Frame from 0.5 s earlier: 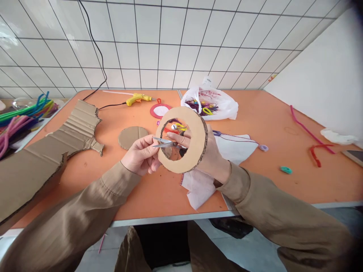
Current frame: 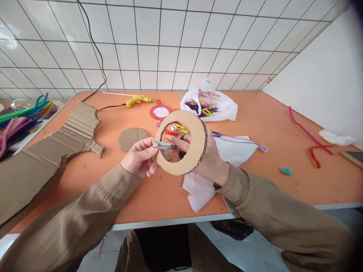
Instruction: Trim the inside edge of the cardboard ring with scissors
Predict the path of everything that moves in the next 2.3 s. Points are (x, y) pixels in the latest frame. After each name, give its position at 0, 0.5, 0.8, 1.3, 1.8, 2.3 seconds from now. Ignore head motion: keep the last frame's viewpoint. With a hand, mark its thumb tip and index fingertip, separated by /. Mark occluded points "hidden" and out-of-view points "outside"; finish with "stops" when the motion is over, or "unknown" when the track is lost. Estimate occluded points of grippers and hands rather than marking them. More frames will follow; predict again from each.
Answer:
cardboard ring: (181, 142) (181, 145) (178, 143) (181, 141) (157, 142) (177, 121)
black-handled scissors: (173, 147) (173, 147) (178, 141) (177, 142) (203, 132) (206, 125)
left hand: (159, 147)/(159, 152) (159, 146)/(160, 153) (161, 143)/(158, 152) (161, 144)/(163, 150) (154, 140)/(149, 151) (172, 153)/(173, 148)
right hand: (178, 145)/(168, 139) (177, 145)/(167, 141) (185, 139)/(172, 133) (185, 141)/(170, 132) (182, 142)/(184, 116) (186, 130)/(189, 129)

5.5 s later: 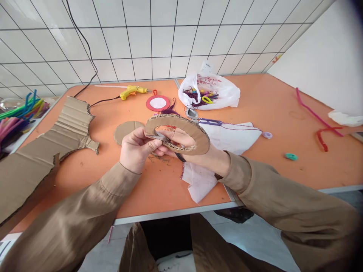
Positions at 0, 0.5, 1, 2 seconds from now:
cardboard ring: (177, 134) (171, 140) (176, 142) (179, 146)
left hand: (168, 139)/(159, 139) (163, 136)/(153, 131) (165, 140)/(153, 137) (168, 144)/(152, 141)

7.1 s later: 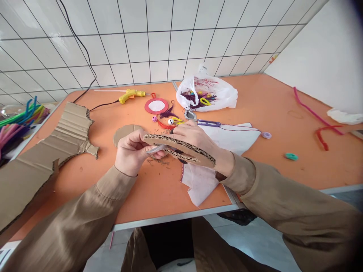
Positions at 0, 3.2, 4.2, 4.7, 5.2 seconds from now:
cardboard ring: (179, 150) (187, 149) (187, 155) (172, 127) (178, 138)
black-handled scissors: (164, 148) (176, 136) (174, 139) (170, 146) hidden
left hand: (164, 145)/(155, 145) (172, 149)/(164, 149) (171, 152)/(166, 152) (158, 142)/(155, 138) (162, 144)/(152, 144)
right hand: (167, 148)/(159, 139) (165, 150)/(164, 154) (166, 151)/(165, 161) (169, 152)/(162, 138) unknown

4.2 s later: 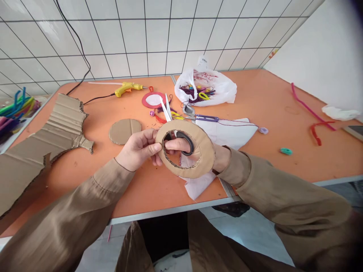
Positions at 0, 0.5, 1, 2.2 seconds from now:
cardboard ring: (185, 149) (170, 120) (176, 132) (178, 140)
black-handled scissors: (172, 132) (168, 141) hidden (165, 142)
left hand: (168, 146)/(164, 146) (155, 135)/(151, 132) (159, 138)/(149, 138) (163, 141)/(153, 143)
right hand: (163, 145)/(162, 155) (167, 146)/(159, 132) unknown

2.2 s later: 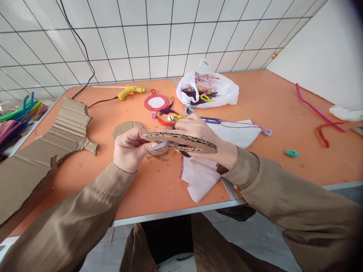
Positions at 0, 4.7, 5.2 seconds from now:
black-handled scissors: (167, 144) hidden (173, 139)

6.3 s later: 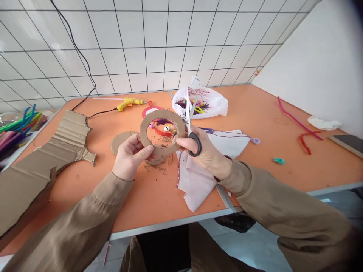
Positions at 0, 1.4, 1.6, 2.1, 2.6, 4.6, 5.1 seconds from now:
cardboard ring: (162, 132) (155, 131) (158, 135) (160, 128) (152, 126) (171, 151) (168, 139)
black-handled scissors: (188, 126) (184, 133) (187, 128) (185, 135) (183, 137) (163, 150) (162, 149)
left hand: (158, 146)/(151, 146) (163, 150)/(156, 150) (163, 151)/(154, 153) (161, 147)/(153, 147) (159, 147)/(154, 148) (158, 147)/(147, 146) (167, 156)/(155, 149)
right hand: (173, 140)/(184, 142) (168, 142)/(173, 141) (169, 139)/(175, 139) (167, 145)/(170, 141) (166, 147)/(169, 141) (158, 160)/(158, 154) (155, 162)/(154, 156)

